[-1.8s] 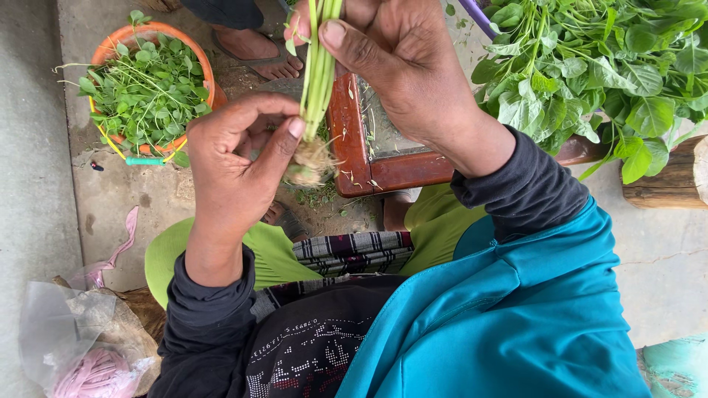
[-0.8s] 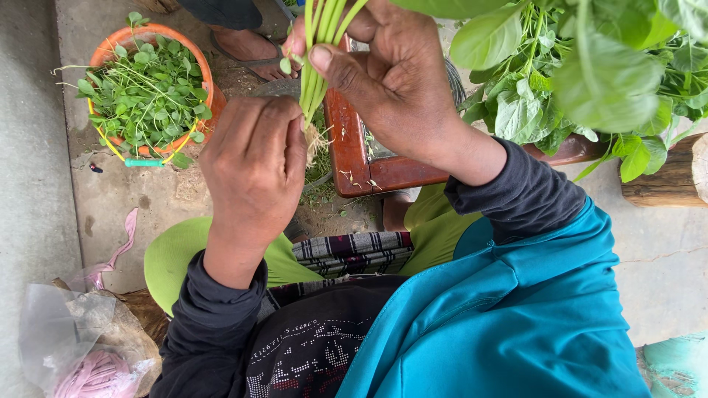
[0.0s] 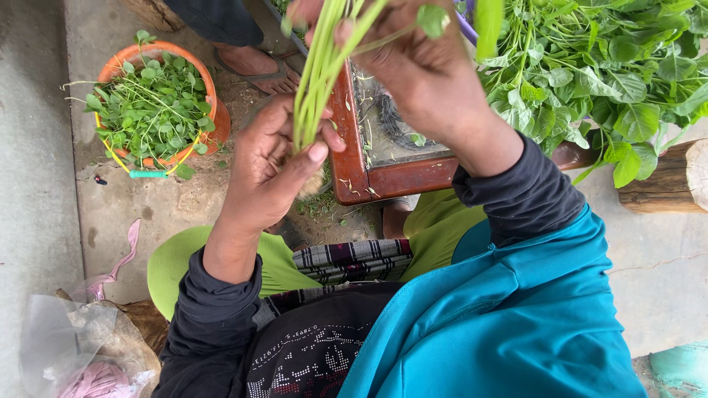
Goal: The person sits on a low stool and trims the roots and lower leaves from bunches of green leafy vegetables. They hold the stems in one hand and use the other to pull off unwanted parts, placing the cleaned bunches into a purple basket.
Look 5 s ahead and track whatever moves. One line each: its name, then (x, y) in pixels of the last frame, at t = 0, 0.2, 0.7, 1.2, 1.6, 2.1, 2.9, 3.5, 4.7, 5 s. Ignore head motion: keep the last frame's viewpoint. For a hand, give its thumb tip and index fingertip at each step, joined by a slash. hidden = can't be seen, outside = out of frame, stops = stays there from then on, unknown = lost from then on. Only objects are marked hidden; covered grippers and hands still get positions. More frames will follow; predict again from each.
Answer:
bunch of long-stemmed leafy greens with roots: (329, 44) (297, 57) (233, 60) (252, 52) (232, 44) (248, 43) (252, 38) (267, 40) (256, 44) (262, 41)
left hand: (320, 141)/(325, 112) (304, 139)/(323, 122) (279, 128)/(284, 116) (294, 130)/(294, 110) (290, 121)/(286, 108) (297, 123)/(289, 88) (299, 129)/(265, 89) (298, 123)/(281, 101) (288, 118)/(268, 107) (292, 118)/(273, 110)
right hand: (343, 38)/(332, 17) (318, 83)/(292, 39) (339, 58)/(343, 27) (324, 105)/(312, 91) (324, 69)/(331, 43) (298, 97)/(296, 63) (313, 98)/(300, 72) (295, 110)/(288, 85) (316, 121)/(298, 80) (321, 102)/(317, 72)

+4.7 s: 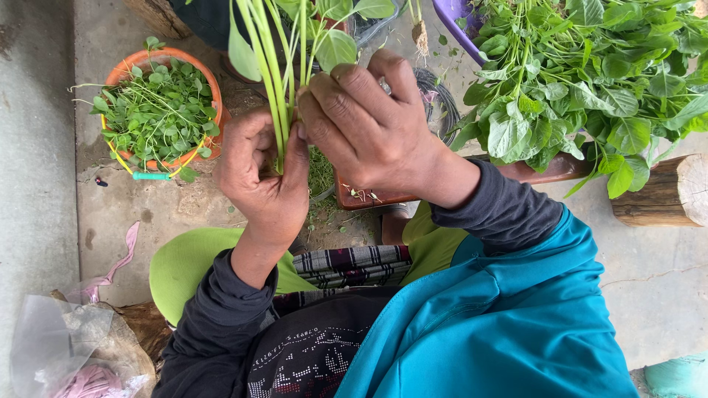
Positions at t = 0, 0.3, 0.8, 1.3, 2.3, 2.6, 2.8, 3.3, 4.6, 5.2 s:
bunch of long-stemmed leafy greens with roots: (274, 55) (280, 52) (295, 38) (263, 54) (129, 111) (138, 119) (142, 116) (157, 117) (144, 113) (134, 102)
left hand: (299, 125)/(282, 115) (303, 126)/(286, 118) (312, 136)/(302, 118) (330, 141)/(274, 87) (234, 123)/(186, 96) (245, 127)/(195, 99) (240, 127)/(196, 95) (248, 126)/(207, 100) (187, 125)/(132, 71) (208, 119)/(133, 97)
right hand: (328, 129)/(314, 90) (332, 112)/(332, 83) (315, 101)/(323, 88) (300, 155)/(324, 131) (300, 145)/(287, 128) (314, 142)/(284, 138) (311, 147)/(287, 145) (306, 126)/(304, 121) (314, 145)/(298, 116) (307, 140)/(288, 137)

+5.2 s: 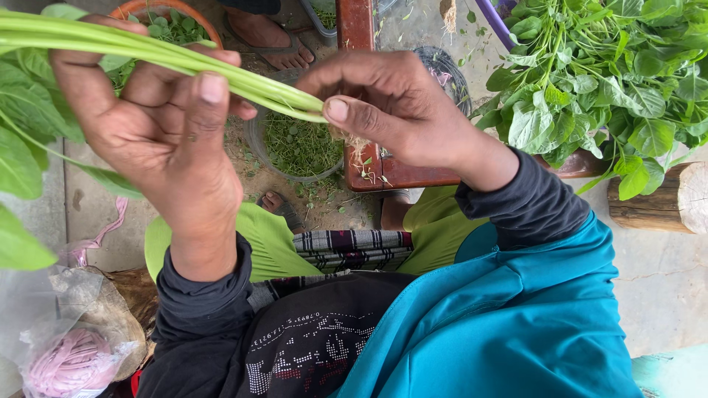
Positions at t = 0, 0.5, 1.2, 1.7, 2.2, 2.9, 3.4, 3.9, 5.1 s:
bunch of long-stemmed leafy greens with roots: (133, 46) (142, 44) (158, 35) (158, 32) (130, 41) (126, 32) (118, 77) (172, 49) (108, 45)
left hand: (217, 77)/(130, 42) (247, 84)/(169, 55) (262, 80)/(171, 33) (271, 79)/(193, 34) (252, 89)/(215, 53) (255, 92)/(230, 64) (279, 95)/(270, 77) (284, 84)/(274, 62) (196, 50)/(166, 25)
right hand: (328, 111)/(306, 106) (331, 114)/(314, 86) (327, 133)/(296, 110) (327, 122)/(319, 113) (326, 73)/(309, 43) (298, 123)/(285, 88) (280, 101)/(265, 59) (278, 109)/(274, 87) (257, 110)/(250, 88)

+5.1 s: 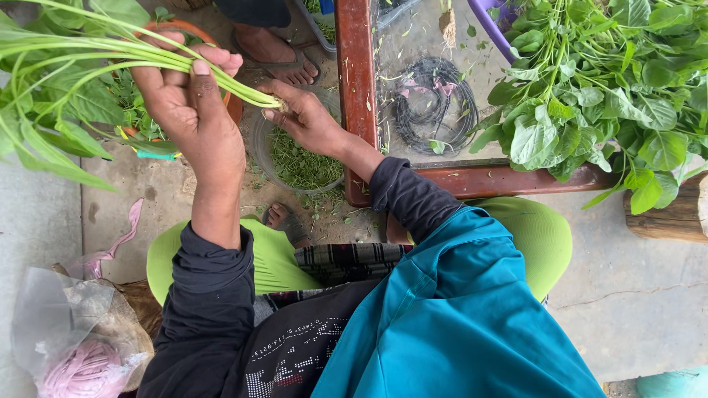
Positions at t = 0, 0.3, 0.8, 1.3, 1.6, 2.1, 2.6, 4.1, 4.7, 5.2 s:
bunch of long-stemmed leafy greens with roots: (122, 53) (130, 48) (130, 50) (133, 52) (133, 53) (62, 70) (42, 72) (135, 125) (185, 103) (452, 119)
left hand: (203, 58)/(175, 35) (212, 58)/(181, 31) (244, 65)/(220, 42) (248, 67)/(223, 44) (240, 66)/(217, 43) (203, 75)/(187, 54) (190, 69)/(165, 43) (314, 132)/(321, 117) (327, 123)/(321, 90) (348, 141)/(348, 93)
right hand: (263, 114)/(257, 92) (260, 117)/(269, 108) (282, 104)/(290, 105) (281, 103)/(289, 103) (281, 104)/(286, 101) (318, 111)/(303, 103) (281, 111)/(266, 86) (372, 121)/(355, 104) (357, 139)/(345, 79) (405, 137)/(404, 101)

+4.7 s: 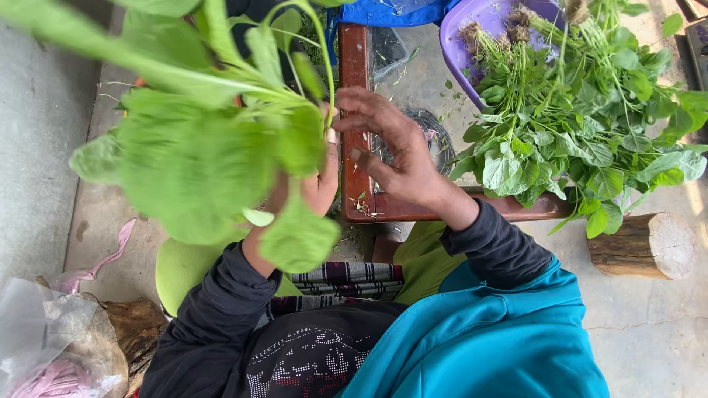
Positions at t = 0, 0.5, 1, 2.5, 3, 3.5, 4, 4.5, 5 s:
bunch of long-stemmed leafy greens with roots: (221, 116) (432, 140) (425, 96) (443, 51) stops
bunch of leafy greens with roots and small shoots: hidden hidden hidden hidden (598, 92) (633, 106) (333, 33) (228, 54) (247, 69)
left hand: (331, 140)/(328, 114) (347, 160)/(349, 119) (371, 158)/(379, 151) (416, 75)/(413, 44) (470, 59)/(478, 66) (508, 89)/(515, 87) (391, 108)/(399, 78) (340, 125)/(323, 82) (329, 140)/(311, 93)
right hand: (355, 158)/(347, 108) (394, 157)/(394, 128) (418, 99)/(420, 91) unknown

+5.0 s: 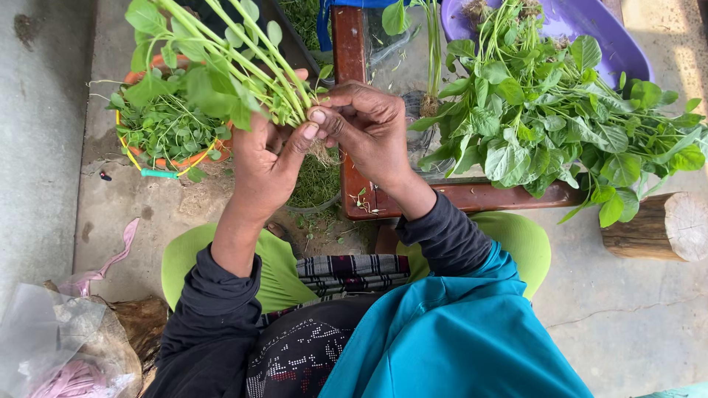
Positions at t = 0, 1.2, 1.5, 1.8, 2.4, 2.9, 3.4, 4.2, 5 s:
bunch of leafy greens with roots and small shoots: (227, 55) (195, 69) (205, 74) (227, 67) (288, 55) (280, 56) (289, 56) (263, 64) (271, 67)
small leafy sprigs: hidden hidden hidden hidden hidden (344, 113) (357, 106) (343, 100) (337, 81)
left hand: (315, 124)/(293, 77) (294, 124)/(277, 90) (300, 130)/(299, 108) (290, 135)/(301, 121) (315, 134)/(294, 102) (285, 136)/(294, 107) (306, 138)/(305, 121) (285, 135)/(283, 131) (300, 141)/(292, 132)
right hand: (318, 116)/(316, 105) (303, 131)/(303, 118) (338, 101)/(341, 103) (318, 118)/(313, 82) (310, 124)/(324, 86) (322, 123)/(322, 113) (323, 126)/(325, 119) (325, 130)/(339, 79) (313, 139)/(320, 118)

